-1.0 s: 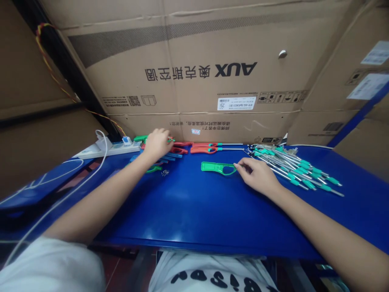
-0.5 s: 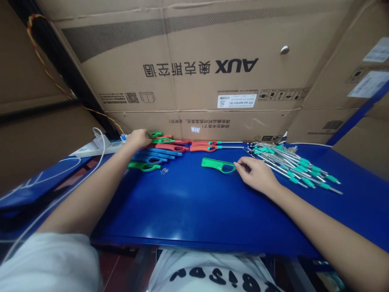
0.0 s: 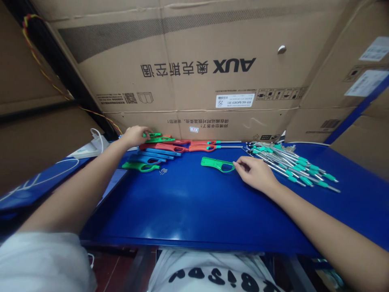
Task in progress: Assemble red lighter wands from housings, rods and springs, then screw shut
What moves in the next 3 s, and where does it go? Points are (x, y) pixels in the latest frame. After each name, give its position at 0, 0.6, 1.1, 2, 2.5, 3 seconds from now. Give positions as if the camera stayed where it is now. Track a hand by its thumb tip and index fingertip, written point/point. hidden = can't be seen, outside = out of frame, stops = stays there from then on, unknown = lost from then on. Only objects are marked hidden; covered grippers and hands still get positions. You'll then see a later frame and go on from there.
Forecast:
green lighter housing half: (153, 135) (159, 138) (164, 139) (221, 191) (220, 185) (217, 183)
green lighter housing half: (218, 165) (218, 165) (219, 164) (221, 171) (220, 172) (217, 172)
left hand: (148, 139)/(151, 135) (164, 141)/(159, 136) (163, 141)/(161, 137) (216, 197)/(221, 185) (213, 190)/(216, 181) (209, 189)/(213, 180)
right hand: (234, 164)/(240, 171) (235, 164)/(241, 171) (236, 163)/(241, 170) (241, 162)/(243, 163) (273, 164)/(272, 164) (271, 161)/(270, 161)

